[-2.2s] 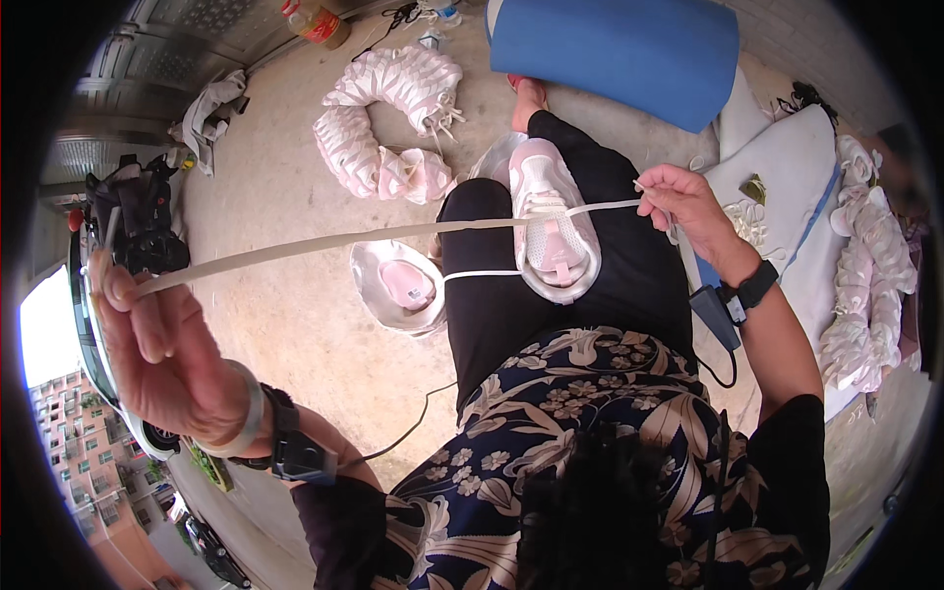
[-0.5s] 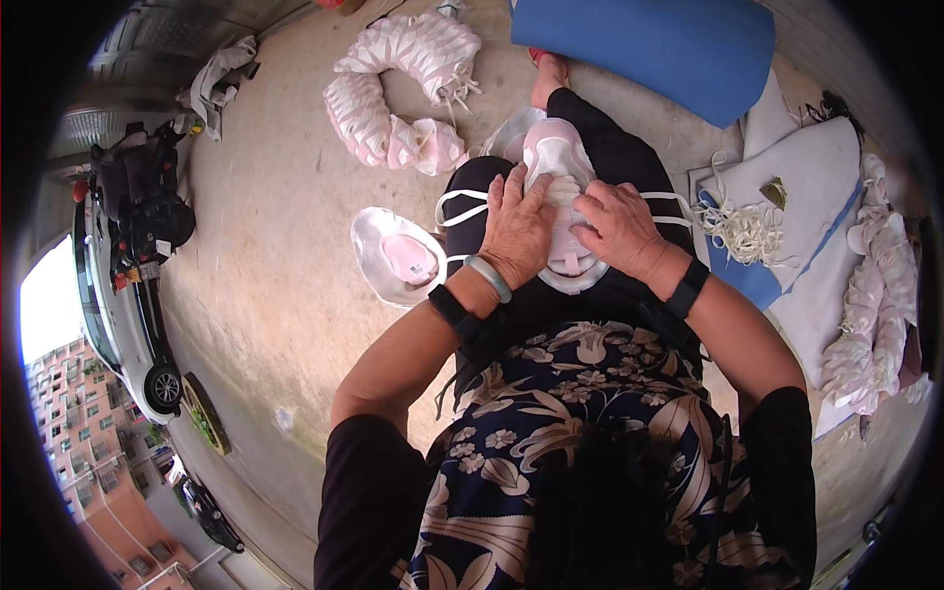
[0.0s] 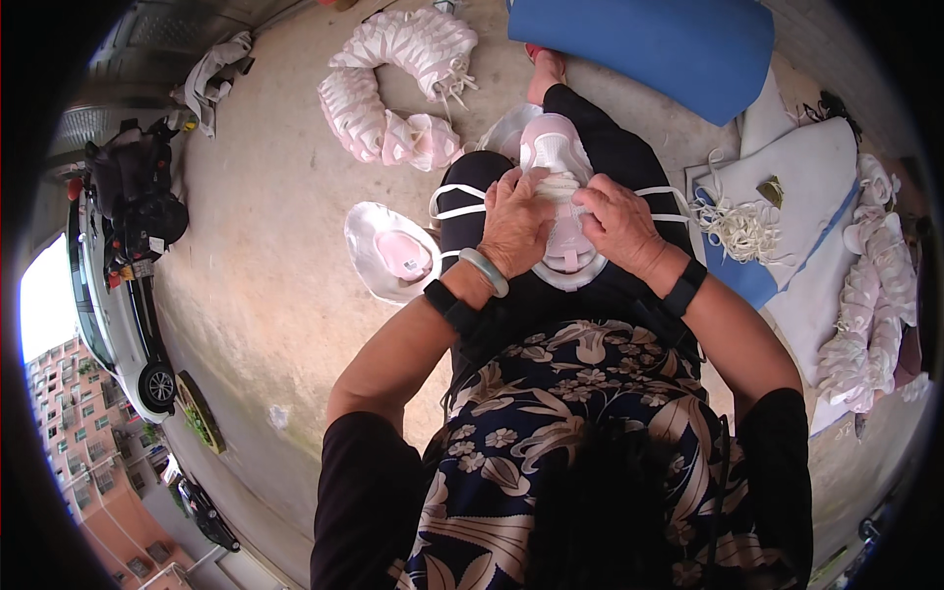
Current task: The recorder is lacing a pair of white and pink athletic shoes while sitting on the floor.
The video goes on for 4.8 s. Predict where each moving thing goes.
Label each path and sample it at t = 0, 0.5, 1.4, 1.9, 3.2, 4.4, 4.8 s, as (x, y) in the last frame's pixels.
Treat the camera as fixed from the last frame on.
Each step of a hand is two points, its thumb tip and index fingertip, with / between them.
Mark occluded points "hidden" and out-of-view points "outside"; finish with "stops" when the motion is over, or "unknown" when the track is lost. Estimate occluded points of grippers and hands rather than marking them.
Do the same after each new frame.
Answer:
right hand: (591, 217)/(581, 199) (594, 210)/(583, 197) (613, 193)/(613, 191) (619, 216)/(620, 203) (653, 145)/(645, 117) (578, 211)/(583, 208) (582, 217)/(588, 209)

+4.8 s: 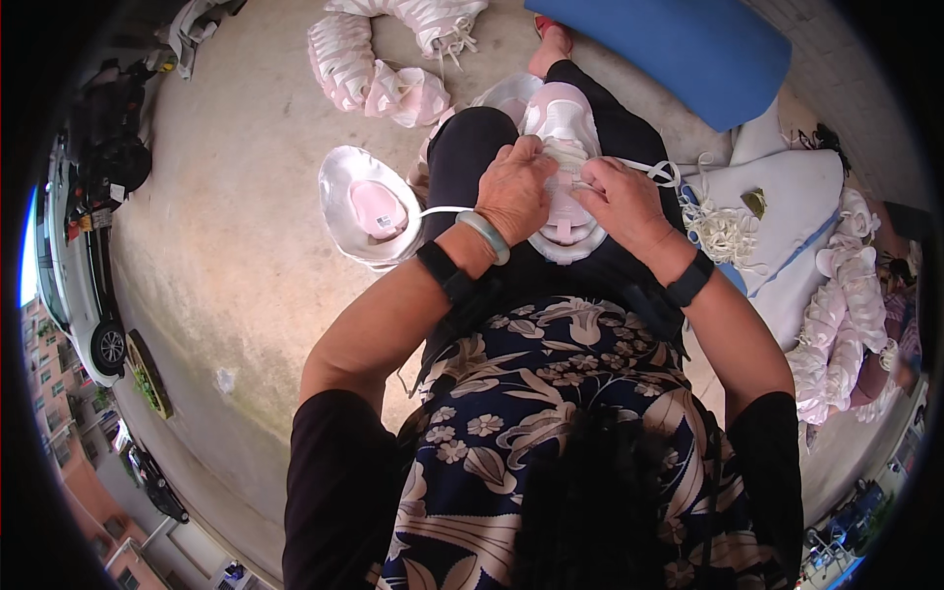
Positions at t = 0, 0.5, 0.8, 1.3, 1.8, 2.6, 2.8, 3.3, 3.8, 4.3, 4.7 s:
flat white shoelace: (566, 158) (564, 156) (564, 158) (562, 159) (565, 157) (567, 159) (567, 154) (567, 155) (561, 164) (570, 164) (592, 170)
left hand: (531, 189)/(552, 169) (537, 186)/(551, 168) (536, 184)/(548, 168) (539, 185)/(549, 169) (541, 185)/(550, 170) (543, 185)/(554, 170) (545, 183)/(554, 171) (547, 180)/(552, 175) (337, 183)/(336, 178) (542, 184)/(547, 155) (575, 182)/(586, 156)
right hand: (582, 190)/(590, 183) (571, 177)/(576, 178) (583, 185)/(584, 182) (578, 183)/(583, 181) (587, 185)/(592, 185) (578, 177)/(579, 181) (570, 178)/(573, 179) (578, 189)/(573, 177) (630, 154)/(626, 147) (614, 165)/(614, 154) (617, 170)/(615, 160)

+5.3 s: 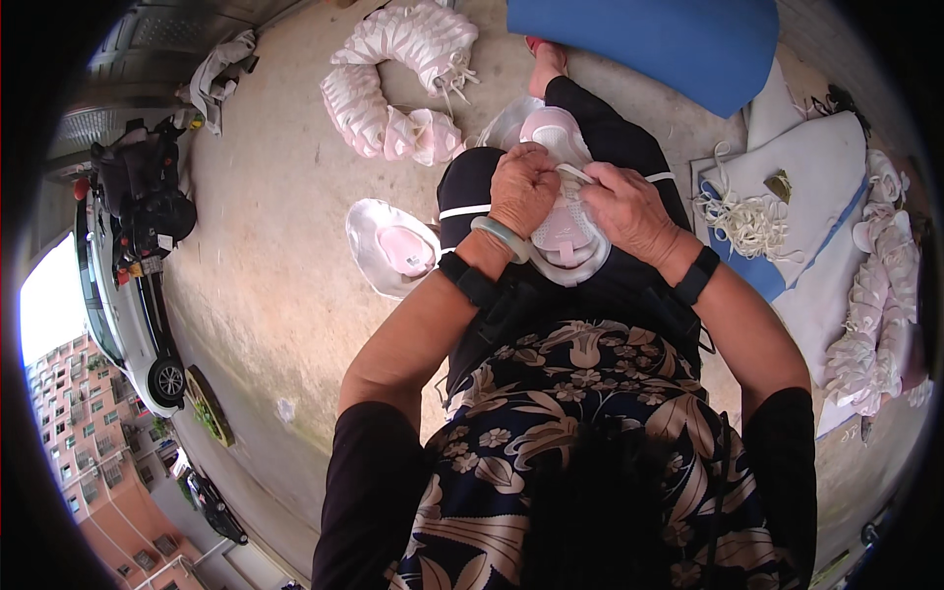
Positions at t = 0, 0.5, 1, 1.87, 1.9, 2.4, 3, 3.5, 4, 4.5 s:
flat white shoelace: (571, 176) (570, 174) (574, 183) (558, 191) (558, 189) (560, 191) (572, 191) (561, 188) stops
left hand: (550, 174)/(553, 166) (550, 176)/(553, 166) (554, 179)/(556, 169) (484, 189)/(486, 189) (469, 184)/(472, 186) (427, 219)/(431, 205) (546, 233)/(549, 206) (523, 217)/(530, 205) (487, 214)/(493, 203) (291, 230)/(293, 226)
right hand: (595, 206)/(593, 195) (587, 206)/(587, 199) (606, 235)/(609, 227) (637, 206)/(629, 197) (626, 201)/(616, 194) (594, 211)/(603, 203) (614, 218)/(614, 198) (608, 208)/(614, 192) (649, 205)/(644, 202) (838, 209)/(833, 193)

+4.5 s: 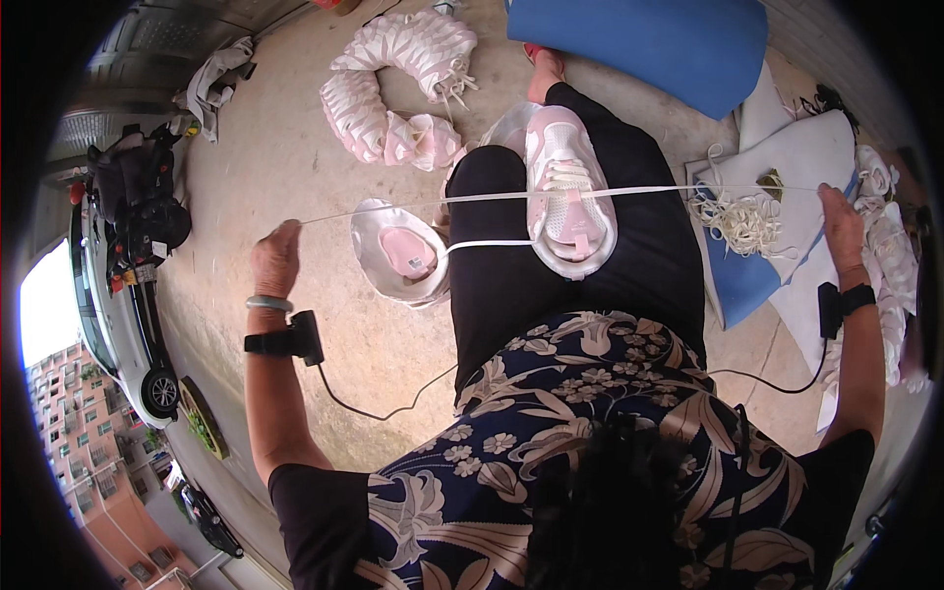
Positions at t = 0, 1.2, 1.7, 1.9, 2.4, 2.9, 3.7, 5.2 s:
left hand: (295, 228)/(296, 225) (550, 215)/(546, 185) (546, 210)/(542, 189) (546, 208)/(542, 187) (546, 206)/(540, 186) (545, 209)/(541, 190) (544, 208)/(541, 185) (496, 215)/(506, 187)
right hand: (830, 199)/(824, 185) (591, 198)/(593, 200) (598, 189)/(598, 192) (590, 189)/(593, 190) (592, 185)/(584, 176) (589, 132)/(577, 133) (621, 196)/(618, 198) (733, 233)/(725, 218)

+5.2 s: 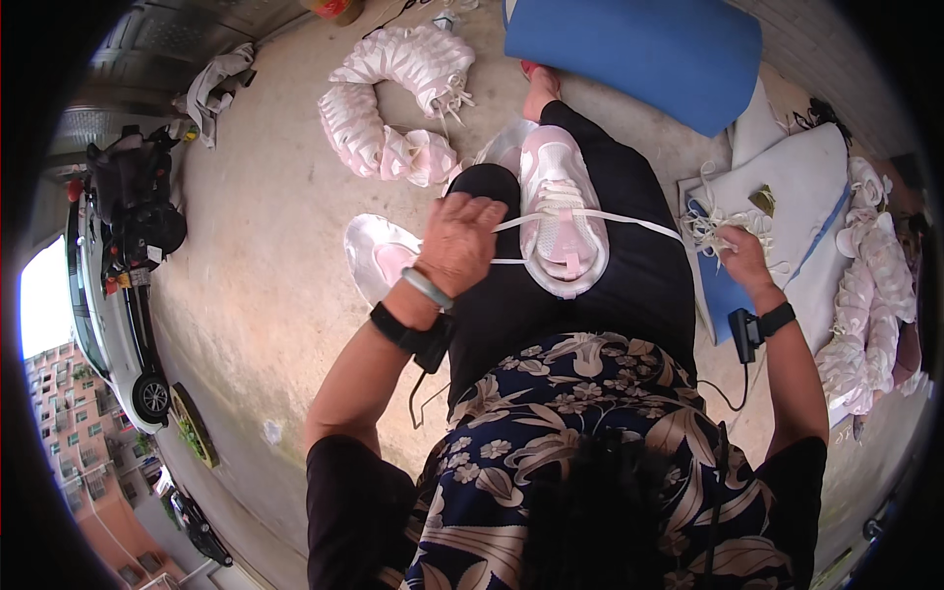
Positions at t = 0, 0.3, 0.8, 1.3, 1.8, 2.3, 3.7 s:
left hand: (490, 233)/(500, 206) (523, 222)/(526, 213) (499, 227)/(499, 229) (311, 249)/(309, 248) (478, 241)/(479, 248) (523, 195)/(526, 214) (520, 212)/(522, 225)
right hand: (724, 250)/(717, 235) (618, 222)/(611, 206) (654, 221)/(649, 221) (826, 232)/(820, 220) (657, 210)/(654, 221) (602, 203)/(601, 215) (601, 219)/(605, 213)

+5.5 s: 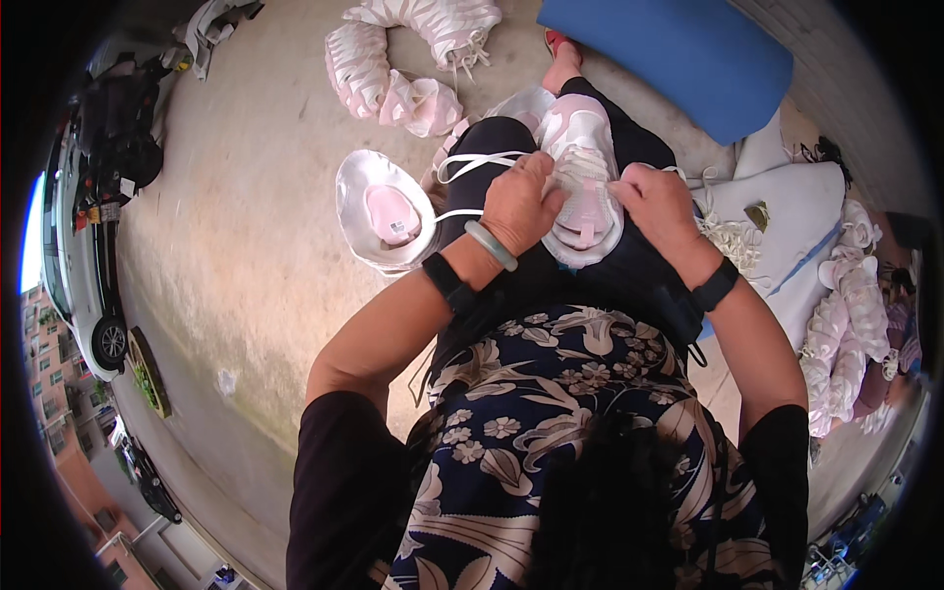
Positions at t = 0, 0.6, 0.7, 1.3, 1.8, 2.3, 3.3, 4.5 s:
flat white shoelace: (581, 170) (581, 162) (581, 161) (585, 178) (584, 176) (585, 175) (590, 174) (605, 181)
left hand: (555, 190)/(546, 177) (553, 196)/(549, 188) (551, 193)/(546, 184) (539, 165)/(526, 143) (551, 167)/(546, 169) (566, 165)/(566, 174) (558, 137)/(559, 153) (592, 206)/(595, 191)
right hand: (613, 191)/(624, 193) (562, 187)/(568, 188) (565, 186)/(572, 186) (736, 314)/(741, 315) (642, 230)/(641, 207) (617, 221)/(621, 211) (669, 248)/(684, 253) (612, 206)/(614, 187)

